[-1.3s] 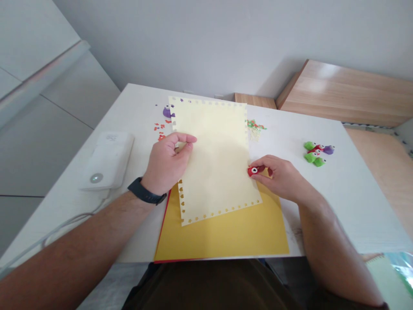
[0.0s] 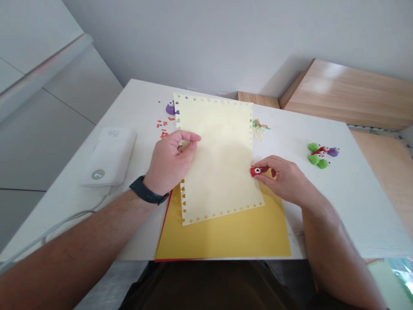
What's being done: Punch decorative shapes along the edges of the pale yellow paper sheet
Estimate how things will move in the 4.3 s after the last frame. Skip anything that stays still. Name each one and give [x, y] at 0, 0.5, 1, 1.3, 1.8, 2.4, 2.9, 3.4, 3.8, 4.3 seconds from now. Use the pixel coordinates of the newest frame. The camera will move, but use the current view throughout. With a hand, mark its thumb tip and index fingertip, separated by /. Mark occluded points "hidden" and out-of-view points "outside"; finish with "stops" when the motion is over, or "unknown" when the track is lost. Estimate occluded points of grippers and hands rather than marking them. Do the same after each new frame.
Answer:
right hand: [260, 174]/[253, 171] [260, 174]/[253, 171] [261, 172]/[256, 165] [266, 148]/[267, 147] [255, 144]/[257, 141] [248, 148]/[253, 145] [247, 148]/[253, 147] [249, 148]/[254, 148] [256, 146]/[256, 148] [267, 154]/[263, 143]

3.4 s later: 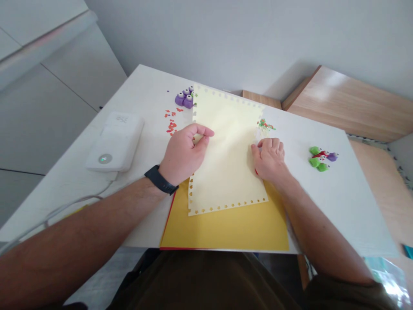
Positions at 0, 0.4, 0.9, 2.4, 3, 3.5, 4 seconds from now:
right hand: [255, 146]/[259, 147] [262, 145]/[262, 148] [272, 154]/[269, 143] [266, 160]/[262, 164] [264, 162]/[262, 165] [272, 160]/[275, 160] [266, 172]/[261, 169]

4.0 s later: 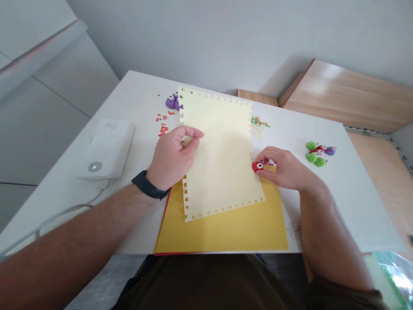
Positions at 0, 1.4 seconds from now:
pale yellow paper sheet with punched edges: [218, 154] [221, 166]
left hand: [199, 142]/[202, 138] [208, 153]/[217, 149]

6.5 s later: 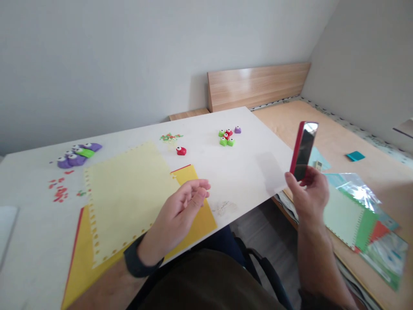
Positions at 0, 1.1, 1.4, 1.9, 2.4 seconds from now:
smartphone in a red case: [303, 152] [198, 172] stops
left hand: [205, 190]/[209, 185] [177, 163]/[214, 168] [177, 163]/[213, 167] [177, 162]/[212, 164] [177, 163]/[211, 163]
right hand: [280, 175]/[293, 167] [205, 201]/[213, 183] [210, 197]/[218, 182] [209, 197]/[219, 179] [207, 198]/[219, 177]

